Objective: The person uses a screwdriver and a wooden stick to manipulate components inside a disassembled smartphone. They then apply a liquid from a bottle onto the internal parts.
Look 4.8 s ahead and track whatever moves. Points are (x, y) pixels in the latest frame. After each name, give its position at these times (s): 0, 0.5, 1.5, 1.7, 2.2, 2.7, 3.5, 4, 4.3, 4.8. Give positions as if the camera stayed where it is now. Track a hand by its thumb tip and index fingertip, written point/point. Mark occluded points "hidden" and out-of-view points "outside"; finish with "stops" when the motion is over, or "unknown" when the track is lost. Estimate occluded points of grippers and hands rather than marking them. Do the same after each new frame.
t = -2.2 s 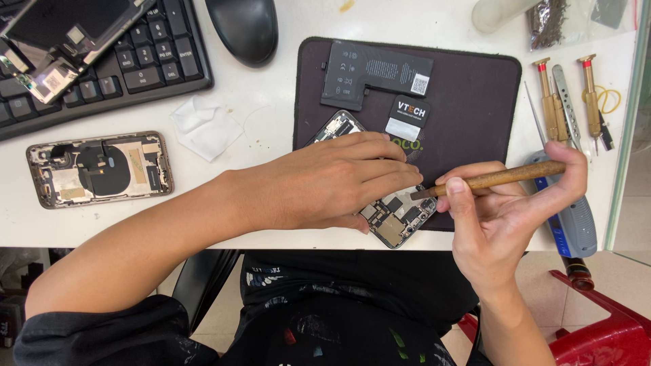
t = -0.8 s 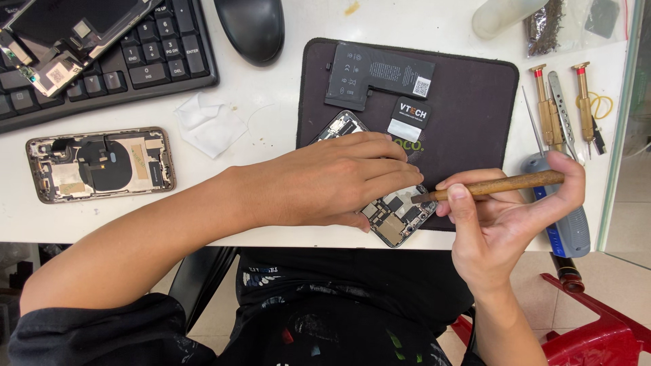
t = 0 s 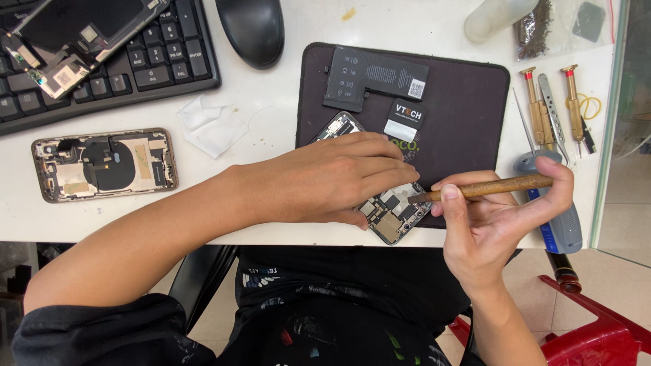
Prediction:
wooden-handled scraper: (484, 188) (483, 186) (483, 187) (489, 186) (483, 186) (484, 185) (504, 184) (527, 197) stops
opened smartphone chassis with logic board: (368, 179) (369, 180) (369, 179) (370, 179) (369, 179) (368, 179) (371, 183) (376, 190) (377, 191) (386, 196)
left hand: (361, 232)/(414, 177) (362, 233)/(415, 179) (361, 234)/(413, 180) (361, 234)/(414, 180) (359, 234)/(412, 181) (360, 234)/(413, 182) (384, 231)/(415, 194) (411, 215)/(407, 211) (421, 216)/(412, 209) (430, 215)/(424, 206)
right hand: (450, 181)/(527, 162) (451, 179)/(525, 160) (449, 180)/(524, 165) (457, 179)/(531, 164) (451, 176)/(525, 161) (451, 175)/(527, 159) (479, 176)/(559, 156) (512, 189)/(586, 173) (516, 192)/(592, 176) (511, 194)/(591, 175)

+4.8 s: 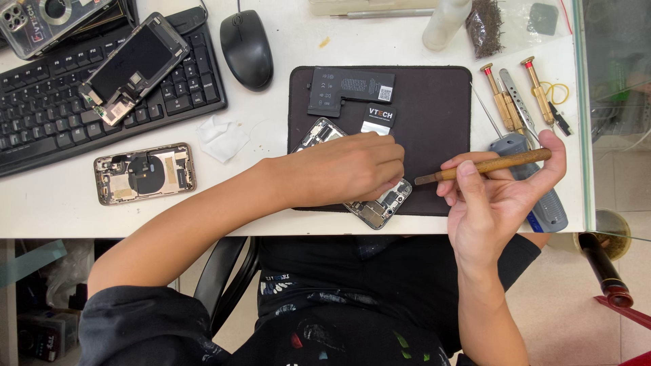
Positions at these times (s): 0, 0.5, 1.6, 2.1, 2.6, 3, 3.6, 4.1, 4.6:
wooden-handled scraper: (485, 167) (478, 164) (440, 149) (441, 142) (461, 146) (446, 146) (438, 140) (426, 143) (429, 149)
opened smartphone chassis with logic board: (353, 174) (347, 172) (346, 172) (333, 172) (339, 163) (339, 161) (340, 160) (337, 157) (332, 155)
left hand: (389, 186)/(383, 178) (359, 268)/(355, 253) (350, 221)/(368, 157) (333, 218)/(355, 145) (329, 200)/(356, 153) (334, 197)/(356, 154) (334, 202)/(355, 146) (331, 202)/(356, 143) (331, 199)/(355, 140)
right hand: (465, 163)/(538, 138) (455, 162)/(528, 133) (427, 174)/(435, 158) (437, 151)/(450, 135) (444, 149)/(458, 144) (416, 155)/(500, 112) (410, 148)/(473, 111) (400, 150)/(445, 117) (406, 154)/(452, 122)

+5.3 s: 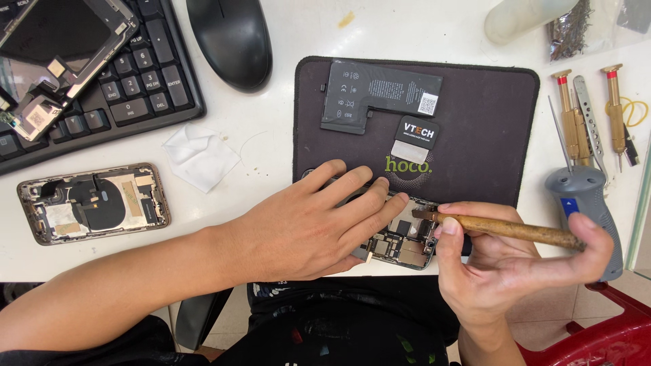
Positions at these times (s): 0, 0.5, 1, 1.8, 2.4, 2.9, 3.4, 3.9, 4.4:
right hand: (455, 214)/(548, 211) (457, 212)/(556, 210) (457, 213)/(552, 211) (465, 213)/(570, 216) (463, 209)/(563, 211) (456, 209)/(553, 206) (461, 209)/(564, 206) (464, 214)/(570, 218) (461, 215)/(564, 218)

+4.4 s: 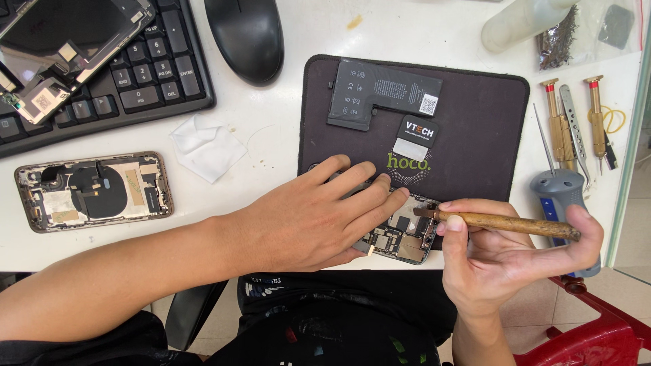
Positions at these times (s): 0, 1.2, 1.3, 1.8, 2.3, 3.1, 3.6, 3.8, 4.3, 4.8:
wooden-handled scraper: (499, 222) (500, 218) (497, 216) (497, 216) (496, 211) (494, 209) (511, 198) (503, 210) (543, 195) (543, 195)
grey-blue electric screwdriver: (564, 206) (564, 206) (564, 206) (564, 206) (564, 206) (564, 206) (564, 206) (564, 206) (551, 219) (575, 228)
opened smartphone chassis with logic board: (371, 216) (373, 218) (372, 218) (371, 220) (370, 219) (372, 219) (379, 226) (385, 238) (389, 253) (383, 246)
left hand: (364, 259)/(402, 194) (365, 264)/(404, 196) (367, 262)/(405, 195) (361, 265)/(402, 197) (363, 263)/(404, 196) (365, 264)/(404, 198) (364, 266)/(413, 214) (394, 284)/(438, 232) (402, 300)/(427, 246) (394, 286)/(426, 225)
right hand: (458, 208)/(553, 208) (462, 207)/(558, 201) (458, 206)/(553, 201) (455, 206)/(548, 200) (455, 204)/(551, 195) (455, 202)/(545, 189) (493, 226)/(616, 181) (509, 239)/(554, 199) (573, 261)/(618, 223) (579, 261)/(621, 223)

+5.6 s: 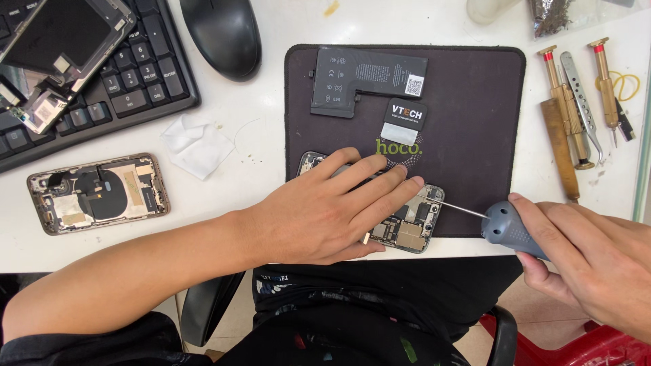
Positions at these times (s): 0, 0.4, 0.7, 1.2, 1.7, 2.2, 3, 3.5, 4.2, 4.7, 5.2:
left hand: (381, 255)/(415, 180) (383, 255)/(417, 179) (382, 256)/(416, 179) (383, 256)/(417, 178) (382, 256)/(417, 180) (383, 257)/(416, 181) (383, 257)/(416, 179) (383, 257)/(416, 179) (380, 256)/(408, 154) stops

